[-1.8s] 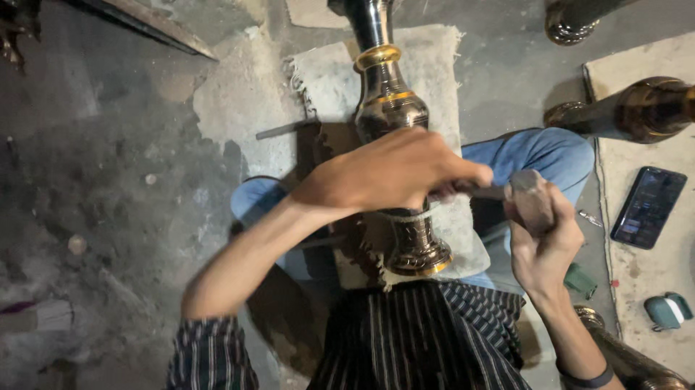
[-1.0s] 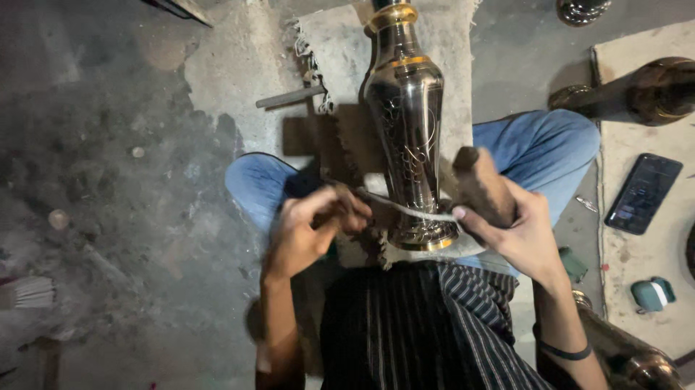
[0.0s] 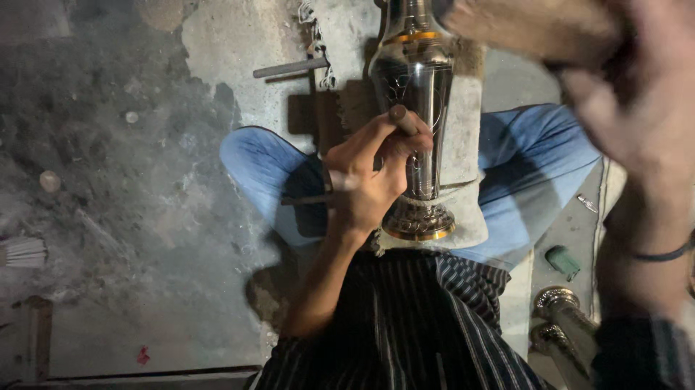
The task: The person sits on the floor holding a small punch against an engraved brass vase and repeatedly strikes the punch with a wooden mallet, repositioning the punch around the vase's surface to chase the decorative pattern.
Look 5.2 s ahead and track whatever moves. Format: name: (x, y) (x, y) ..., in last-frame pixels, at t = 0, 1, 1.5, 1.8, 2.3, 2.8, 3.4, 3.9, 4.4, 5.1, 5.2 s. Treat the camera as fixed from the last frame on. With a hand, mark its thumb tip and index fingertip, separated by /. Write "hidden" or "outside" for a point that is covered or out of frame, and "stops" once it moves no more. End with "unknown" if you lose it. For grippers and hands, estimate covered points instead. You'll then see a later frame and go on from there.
wooden mallet stick: (548, 27) (491, 81) (637, 60) (627, 101) (569, 163) (637, 79) (463, 98) (551, 108) (425, 118) (471, 98) (477, 106)
small metal punch: (406, 122) (432, 136) (471, 122) (496, 136) (487, 145) (424, 125) (426, 125) (428, 126) (428, 133) (428, 143) (433, 140)
left hand: (418, 131)/(415, 124) (426, 141)/(436, 135) (453, 132)/(477, 109) (446, 139)/(504, 124) (471, 145)/(516, 136) (429, 136)/(431, 113) (421, 144)/(423, 135) (430, 138)/(434, 122) (423, 149)/(429, 146) (429, 147)/(432, 145) (428, 150)/(435, 148)
right hand: (539, 66)/(578, 8) (572, 88)/(540, 7) (577, 94)/(608, 31) (550, 132)/(612, 96) (550, 155)/(587, 131) (563, 100)/(600, 84) (578, 131)/(536, 61) (569, 139)/(583, 81) (538, 102)/(467, 59) (558, 108)/(500, 43) (564, 113)/(510, 41)

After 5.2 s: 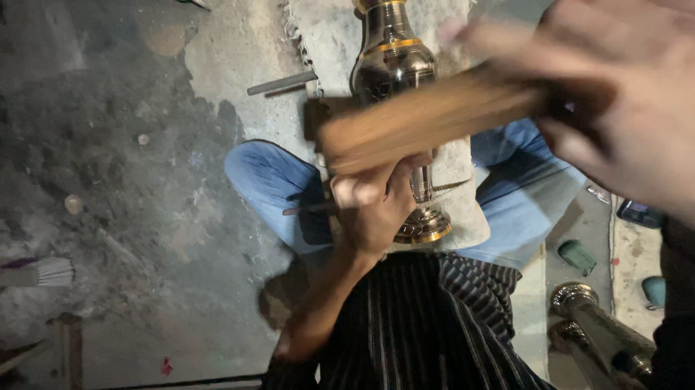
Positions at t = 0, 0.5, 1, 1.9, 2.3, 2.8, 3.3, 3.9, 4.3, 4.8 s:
wooden mallet stick: (451, 108) (509, 86) (546, 98) (543, 179) (550, 140) (491, 88) (426, 83) (449, 100) (500, 76) (515, 97)
small metal punch: (414, 144) (436, 130) (457, 137) (486, 149) (417, 131) (423, 138) (400, 147) (415, 146) (424, 145) (441, 144)
left hand: (410, 153)/(417, 151) (427, 148)/(428, 124) (434, 150)/(465, 122) (460, 151)/(495, 132) (423, 152)/(425, 131) (421, 152)/(425, 128) (401, 162)/(405, 154) (397, 170)/(407, 168) (410, 169)/(419, 138) (428, 160)/(440, 136)
right hand: (538, 109)/(472, 44) (568, 111)/(538, 28) (543, 126)/(570, 67) (517, 185)/(553, 159) (508, 140)/(533, 111) (551, 81)/(552, 75) (494, 111)/(449, 67) (525, 123)/(468, 67) (531, 116)/(487, 62) (555, 136)/(532, 65)

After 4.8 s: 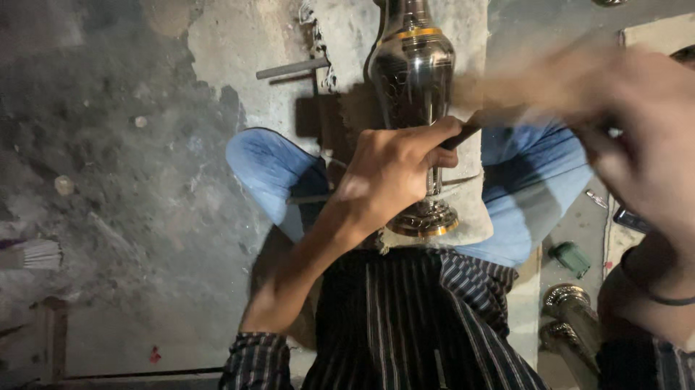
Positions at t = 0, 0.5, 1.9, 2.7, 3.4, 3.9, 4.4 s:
wooden mallet stick: (538, 92) (613, 149) (565, 108) (560, 29) (312, 155) (374, 161) (473, 153)
small metal punch: (458, 136) (484, 151) (450, 140) (418, 133) hidden hidden hidden
left hand: (444, 153)/(459, 129) (445, 156)/(492, 140) (446, 154)/(457, 135) (414, 150)/(421, 136) (396, 165)/(403, 163) (402, 178)/(391, 176) (392, 176)/(382, 174)
right hand: (575, 134)/(558, 60) (554, 166)/(610, 109) (617, 100)/(598, 92) (544, 95)/(511, 43) (416, 110)/(339, 100) (428, 105)/(349, 121) (530, 134)/(494, 62)

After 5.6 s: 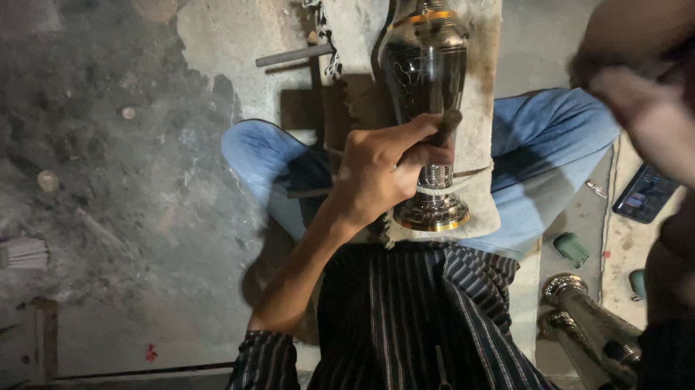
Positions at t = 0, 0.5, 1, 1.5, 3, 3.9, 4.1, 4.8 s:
wooden mallet stick: (635, 38) (664, 91) (583, 153) (586, 148) (569, 19) (323, 86) (437, 90) (500, 216)
small metal punch: (444, 130) (464, 143) (485, 162) (460, 136) (429, 137) (375, 157) (366, 167) (406, 116)
left hand: (438, 148)/(451, 120) (458, 154)/(476, 129) (466, 165)/(493, 156) (460, 153)/(476, 129) (415, 152)/(435, 132) (401, 156)/(396, 153) (378, 156)/(361, 145) (426, 138)/(420, 125)
right hand: (567, 84)/(576, 33) (622, 125)/(612, 104) (580, 167)/(613, 141) (537, 128)/(562, 121) (566, 78)/(540, 27) (419, 40)/(390, 20) (509, 61)/(457, 15) (473, 224)/(488, 198)

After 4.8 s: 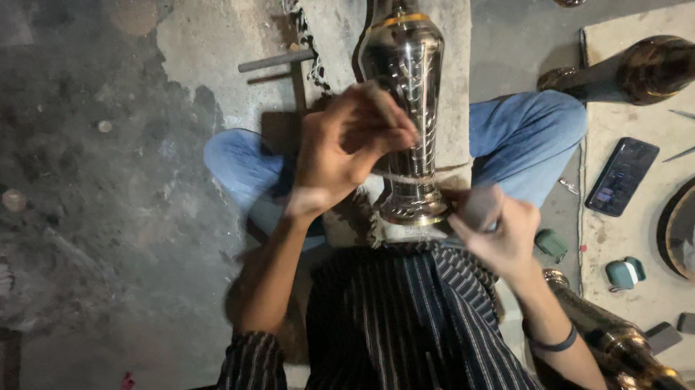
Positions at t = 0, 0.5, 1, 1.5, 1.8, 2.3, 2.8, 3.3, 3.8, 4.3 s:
wooden mallet stick: (481, 209) (579, 141) (562, 90) (616, 84) (547, 127) (554, 159) (632, 160) (546, 130) (556, 110) (480, 92)
small metal punch: (388, 112) (454, 127) (466, 122) (478, 125) (475, 132) (487, 146) (491, 132) (482, 144) (469, 131) (423, 141)
left hand: (408, 132)/(402, 119) (457, 142)/(469, 114) (454, 140)/(475, 111) (458, 149)/(485, 113) (454, 143)/(492, 115) (453, 146)/(497, 128) (468, 142)/(489, 124) (442, 138)/(489, 132) (434, 138)/(473, 120) (414, 149)/(427, 130)
right hand: (457, 219)/(470, 192) (509, 155)/(538, 135) (567, 117)/(610, 57) (560, 151)/(574, 86) (552, 167)/(574, 111) (540, 185)/(590, 141) (569, 172)/(648, 133) (557, 171)/(578, 117) (564, 144)/(574, 93) (554, 101)/(520, 30)

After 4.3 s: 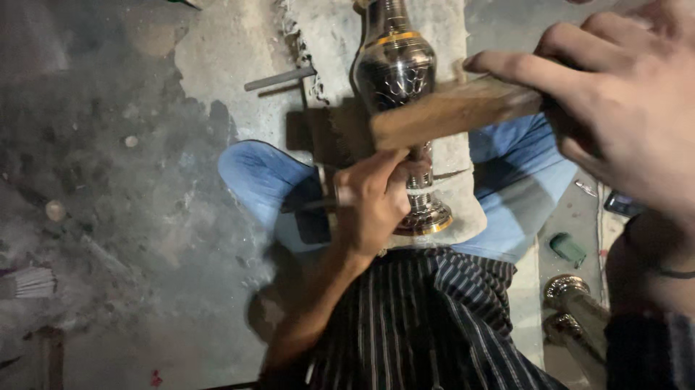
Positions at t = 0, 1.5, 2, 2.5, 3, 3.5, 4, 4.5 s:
wooden mallet stick: (467, 108) (627, 127) (612, 131) (531, 170) (598, 163) (625, 173) (621, 98) (485, 55)
small metal punch: (416, 155) (456, 143) (467, 153) (469, 152) (475, 165) (474, 168) (451, 150) (400, 144)
left hand: (408, 162)/(419, 145) (441, 162)/(458, 134) (444, 166)/(473, 138) (453, 160)/(492, 138) (443, 164)/(496, 143) (440, 156)/(490, 145) (417, 156)/(453, 138) (397, 156)/(405, 138)
right hand: (543, 114)/(500, 50) (581, 136)/(598, 107) (554, 156)/(584, 118) (525, 185)/(549, 144) (537, 163)/(603, 132) (558, 181)/(615, 144) (570, 143)/(571, 117) (521, 82)/(474, 21)

